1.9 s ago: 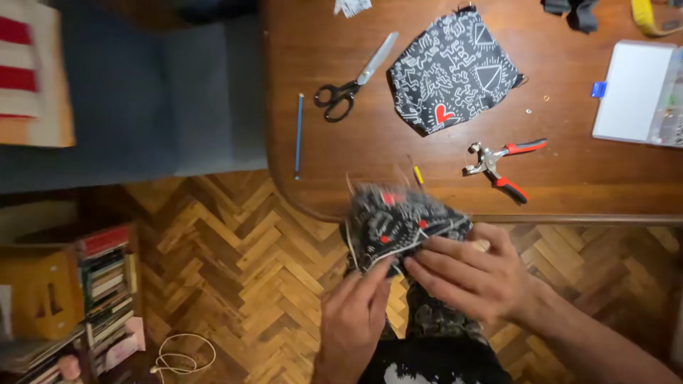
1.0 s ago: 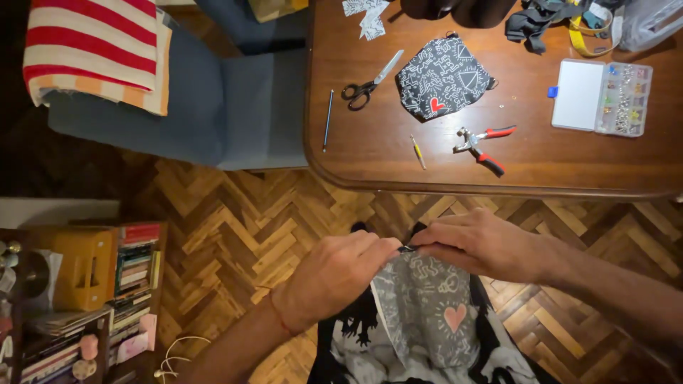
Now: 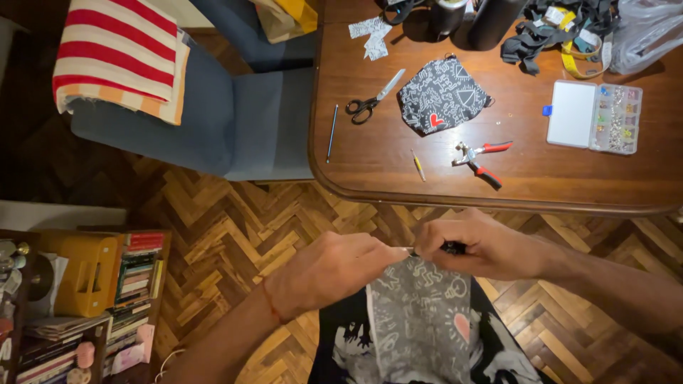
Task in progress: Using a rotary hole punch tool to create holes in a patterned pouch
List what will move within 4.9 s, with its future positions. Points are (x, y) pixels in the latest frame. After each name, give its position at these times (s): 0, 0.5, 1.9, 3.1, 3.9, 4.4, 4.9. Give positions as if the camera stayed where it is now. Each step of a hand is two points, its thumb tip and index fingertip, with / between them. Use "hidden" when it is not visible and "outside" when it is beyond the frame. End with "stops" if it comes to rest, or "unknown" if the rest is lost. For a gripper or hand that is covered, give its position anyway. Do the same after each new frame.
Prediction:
black patterned fabric pouch with red snaps: (422, 315) (423, 311) (402, 196) (391, 148) (373, 149) (373, 146) (374, 156)
left hand: (388, 258)/(404, 255) (403, 272)/(398, 278) (402, 240)/(408, 224) (385, 176)/(376, 173) (370, 180)/(378, 178) (371, 171)/(368, 174) (366, 181)/(363, 185)
right hand: (421, 259)/(423, 262) (424, 276)/(440, 268) (430, 245)/(434, 232) (390, 173)/(389, 174) (379, 173)/(390, 179) (382, 175)/(380, 174) (386, 190)/(383, 184)

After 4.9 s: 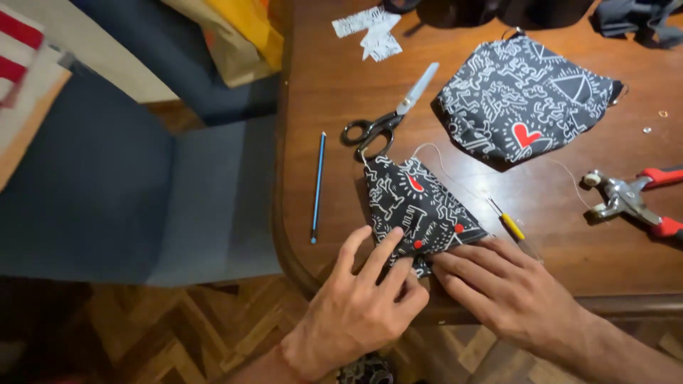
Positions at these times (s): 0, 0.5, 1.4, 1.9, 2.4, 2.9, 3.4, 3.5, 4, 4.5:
black patterned fabric pouch with red snaps: (416, 213) (416, 210) (418, 214) (420, 215) (416, 216) (427, 224) (427, 227) (427, 226) (435, 227) (436, 227)
metal punch pliers with red and black handles: (637, 201) (637, 201) (637, 201) (635, 212) outside outside outside outside outside outside
left hand: (413, 275)/(403, 288) (417, 274)/(408, 287) (401, 280)/(403, 290) (402, 280)/(404, 289) (393, 283)/(400, 287) (406, 288)/(407, 290) (402, 287)/(408, 290) (403, 288)/(408, 290) (434, 313)/(409, 296) (402, 289)/(411, 290)
right hand: (455, 290)/(442, 276) (457, 302)/(434, 271) outside/(669, 163) (651, 199)/(634, 187) (588, 371)/(525, 356) unknown

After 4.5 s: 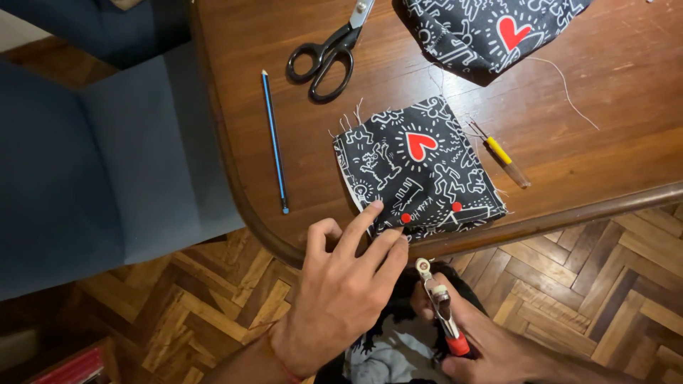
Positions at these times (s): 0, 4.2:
metal punch pliers with red and black handles: (446, 311) (457, 282)
right hand: (447, 358)/(428, 321) (447, 315)/(420, 285)

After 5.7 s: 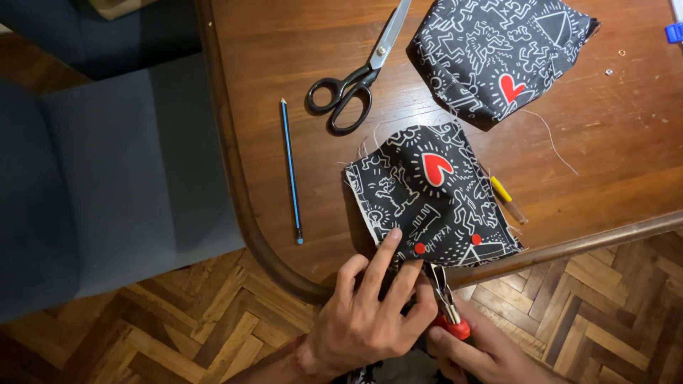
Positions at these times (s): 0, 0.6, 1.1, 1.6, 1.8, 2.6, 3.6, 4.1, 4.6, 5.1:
black patterned fabric pouch with red snaps: (432, 195) (434, 209) (433, 232) (440, 251) (428, 253) (428, 252) (395, 221) (413, 240) (415, 231) (422, 223)
metal punch pliers with red and black handles: (449, 307) (457, 311) (483, 315) hidden hidden hidden (475, 258) (547, 261) (616, 188) (599, 157)
left hand: (428, 290)/(419, 290) (448, 377)/(405, 364) (526, 328)/(527, 314) (515, 320)/(521, 317) (469, 336)/(474, 335) (409, 252)/(424, 250) (457, 342)/(380, 309) (445, 311)/(451, 303) (443, 288)/(435, 271) (422, 276)/(435, 281)
right hand: (429, 334)/(417, 313) (437, 325)/(427, 328) (470, 345)/(464, 341) (478, 316)/(470, 314) (486, 308)/(486, 308) (554, 250)/(568, 259) (510, 261)/(515, 256) (553, 277)/(580, 262) (629, 200)/(649, 212) (573, 195)/(586, 182)

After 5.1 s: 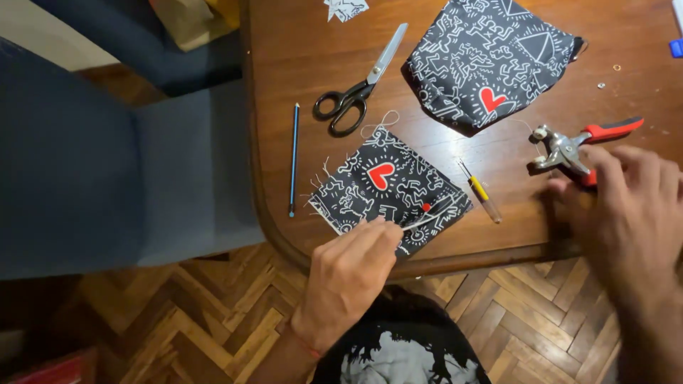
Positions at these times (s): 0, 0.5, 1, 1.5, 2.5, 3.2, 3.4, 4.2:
black patterned fabric pouch with red snaps: (388, 192) (392, 190) (394, 189) (401, 191) (411, 232) (414, 244) (412, 249) (438, 278)
left hand: (388, 237)/(394, 238) (391, 236)/(398, 230) (390, 237)/(399, 226) (388, 233)/(392, 216) (405, 262)/(415, 251) (438, 307)/(417, 274) (439, 305)/(410, 265) (370, 275)/(368, 259)
right hand: (553, 187)/(563, 174) (426, 259)/(415, 242) (422, 263)/(420, 239) (420, 253)/(417, 233) (450, 260)/(436, 260) (447, 267)/(432, 244) (438, 284)/(417, 244) (480, 255)/(472, 245)

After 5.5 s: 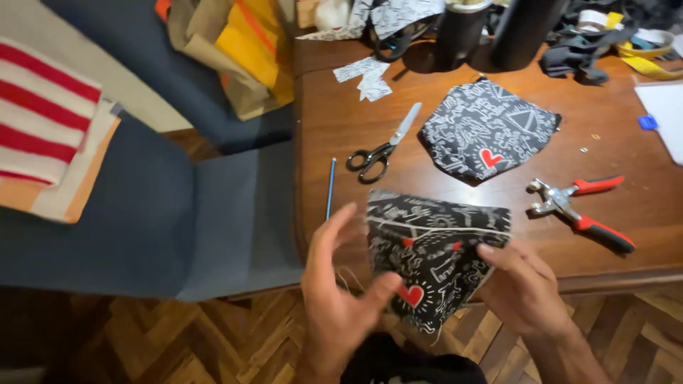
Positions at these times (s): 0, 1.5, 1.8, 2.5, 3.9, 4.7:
black patterned fabric pouch with red snaps: (432, 256) (426, 268) (424, 269) (428, 280) stops
left hand: (398, 278)/(364, 225) (400, 261)/(355, 223) (400, 262)/(350, 224) (442, 298)/(439, 303) (437, 307)/(440, 318) (436, 303)/(441, 313)
right hand: (483, 247)/(468, 242) (442, 263)/(453, 243) (441, 270)/(448, 244) (457, 322)/(466, 300) (452, 271)/(459, 279) (462, 278)/(466, 277)

